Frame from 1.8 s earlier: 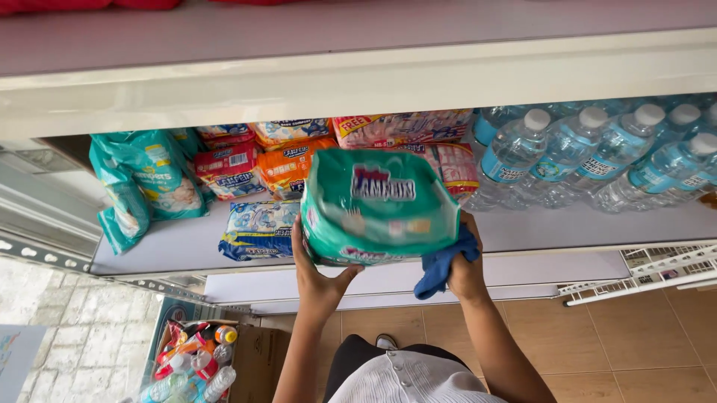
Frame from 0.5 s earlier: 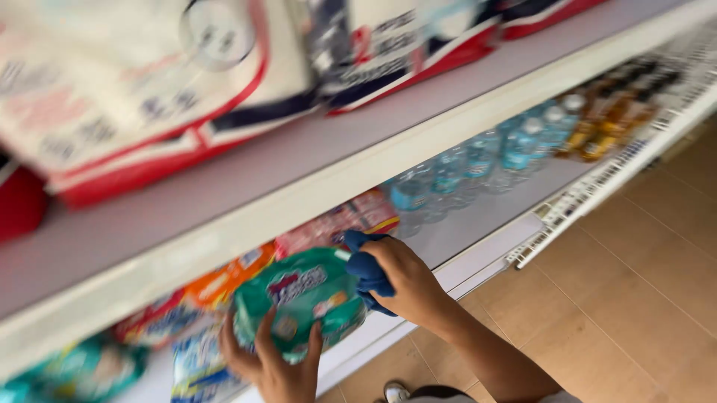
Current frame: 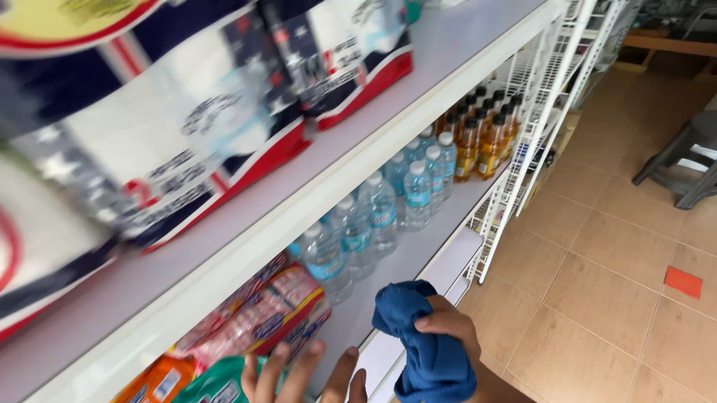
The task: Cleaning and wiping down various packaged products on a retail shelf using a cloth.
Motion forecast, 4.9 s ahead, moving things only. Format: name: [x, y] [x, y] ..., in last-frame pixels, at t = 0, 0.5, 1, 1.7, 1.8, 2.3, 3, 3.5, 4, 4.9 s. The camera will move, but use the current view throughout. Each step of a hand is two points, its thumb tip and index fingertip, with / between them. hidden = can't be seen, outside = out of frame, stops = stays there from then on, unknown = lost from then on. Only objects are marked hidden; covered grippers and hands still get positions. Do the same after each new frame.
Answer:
blue cloth: [423, 341] [567, 90] [479, 12] [484, 5] [478, 7] [531, 68] [373, 280] outside [426, 334] [410, 323]
teal Lampein diaper pack: hidden outside outside outside outside outside [292, 402] outside [352, 386] [343, 322]
left hand: [355, 376]/[347, 359] [490, 80]/[505, 38] outside outside outside [542, 20]/[541, 27] outside outside outside [391, 329]/[397, 336]
right hand: [421, 346]/[426, 319] [540, 105]/[569, 73] outside outside [469, 1]/outside [502, 61]/[497, 39] [392, 270]/[367, 271] outside [407, 357]/[396, 346] [393, 324]/[381, 294]

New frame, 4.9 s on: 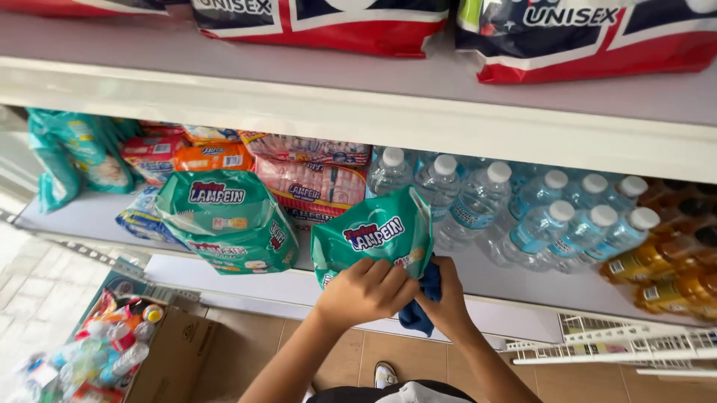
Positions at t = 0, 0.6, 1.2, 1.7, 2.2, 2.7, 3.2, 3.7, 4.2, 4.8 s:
blue cloth: [421, 302] [372, 258] [344, 282] [415, 246] [330, 303] [428, 225] [428, 258] [412, 289] [359, 306] [399, 275]
teal Lampein diaper pack: [373, 241] [377, 248] [384, 243] [376, 260] [394, 254] [376, 253] [375, 250] [344, 295] [327, 306] [332, 316]
left hand: [394, 281]/[392, 289] [362, 273]/[351, 253] [350, 286]/[339, 259] [346, 277]/[347, 250] [368, 302]/[343, 267] [352, 280]/[359, 255] [373, 292]/[380, 255] [375, 325]/[334, 293] [365, 340]/[308, 307] [323, 358]/[265, 327]
right hand: [409, 288]/[425, 262] [374, 286]/[366, 248] [347, 290]/[330, 243] [413, 243]/[414, 204] [330, 310]/[297, 274] [434, 222]/[434, 187] [416, 267]/[442, 248] [409, 288]/[415, 275] [357, 330]/[354, 286] [395, 260]/[382, 256]

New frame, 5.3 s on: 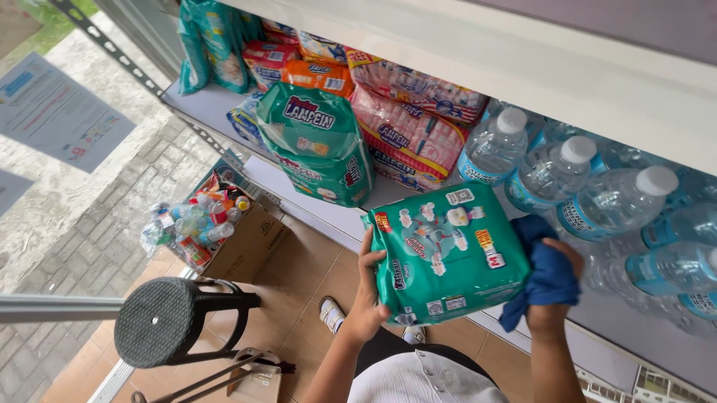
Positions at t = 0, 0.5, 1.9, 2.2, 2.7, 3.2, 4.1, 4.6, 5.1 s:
blue cloth: [543, 274] [456, 262] [524, 245] [476, 230] [451, 239] [517, 262] [458, 258] [385, 253] [463, 220]
teal Lampein diaper pack: [448, 252] [423, 255] [454, 237] [445, 240] [442, 240] [427, 248] [410, 254] [431, 239] [416, 247]
left hand: [386, 312]/[384, 247] [391, 278]/[377, 234] [429, 287]/[377, 218] [439, 295]/[387, 216] [426, 290]/[397, 225] [383, 283]/[366, 226] [387, 283]/[356, 244] [392, 250]/[375, 218] [390, 251]/[369, 220]
right hand: [544, 269]/[547, 248] [441, 297]/[444, 248] [496, 259]/[527, 232] [456, 261]/[470, 211] [445, 252]/[454, 209] [519, 247]/[524, 219] [445, 283]/[446, 241] [366, 290]/[367, 240] [437, 235]/[449, 203]

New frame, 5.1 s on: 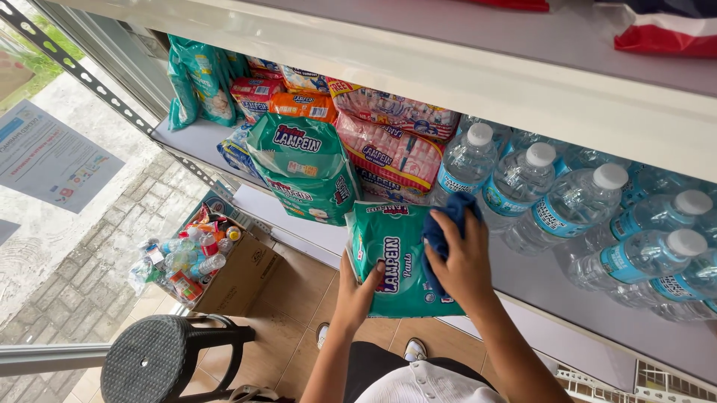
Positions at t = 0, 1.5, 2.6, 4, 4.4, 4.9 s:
blue cloth: [446, 229] [479, 284] [426, 201] [467, 252] [447, 231] [392, 265]
teal Lampein diaper pack: [406, 260] [380, 248] [377, 265] [415, 250] [405, 247] [448, 244]
left hand: [381, 265]/[358, 237] [315, 248]/[325, 228] [300, 253]/[324, 241] [443, 285]/[430, 217] [414, 292]/[358, 230] [428, 300]/[400, 259]
right hand: [424, 247]/[431, 214] [464, 305]/[474, 271] [415, 215]/[418, 170] [447, 278]/[455, 246] [434, 247]/[429, 208] [397, 279]/[370, 244]

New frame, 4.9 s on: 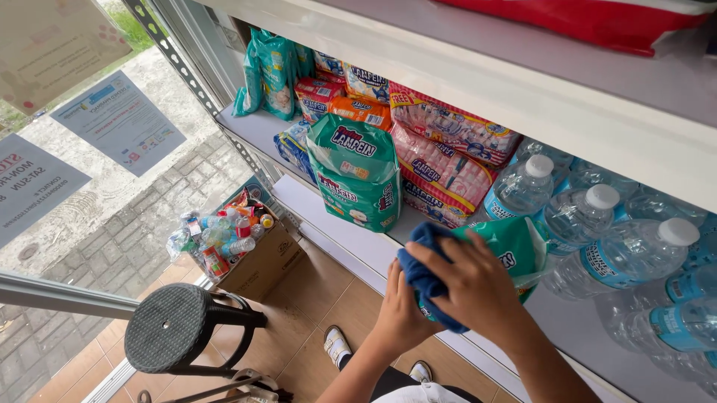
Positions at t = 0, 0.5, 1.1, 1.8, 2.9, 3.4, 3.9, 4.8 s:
blue cloth: [428, 272] [531, 248] [459, 294] [519, 305] [546, 240] [499, 308] [517, 289] [449, 295]
teal Lampein diaper pack: [487, 263] [474, 269] [490, 280] [442, 263] [441, 291] [419, 226] [455, 248] [469, 232]
left hand: [455, 316]/[434, 268] [456, 317]/[422, 247] [456, 328]/[429, 265] [415, 316]/[373, 238] [344, 260]/[375, 225] [352, 242]/[362, 215] [447, 290]/[400, 236] [437, 267]/[401, 220]
right hand: [429, 287]/[411, 246] [522, 271]/[524, 224] [454, 311]/[449, 270] [464, 318]/[505, 299] [542, 253]/[533, 196] [499, 257]/[477, 233] [517, 284]/[540, 261] [437, 311]/[432, 288]

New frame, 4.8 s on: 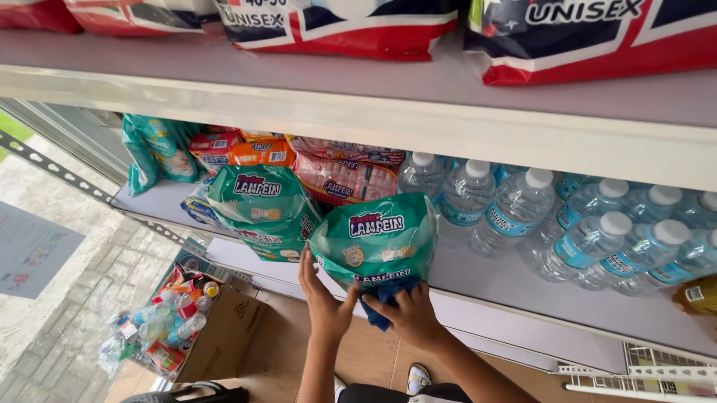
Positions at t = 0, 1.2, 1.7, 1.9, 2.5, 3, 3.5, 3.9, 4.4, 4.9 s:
blue cloth: [387, 302] hidden hidden hidden outside outside outside outside outside hidden
teal Lampein diaper pack: hidden hidden outside outside outside outside outside hidden outside [391, 290]
left hand: [360, 283]/[311, 253] [413, 267]/[411, 258] [614, 271]/[638, 275] outside outside outside outside outside outside [285, 318]/[285, 299]

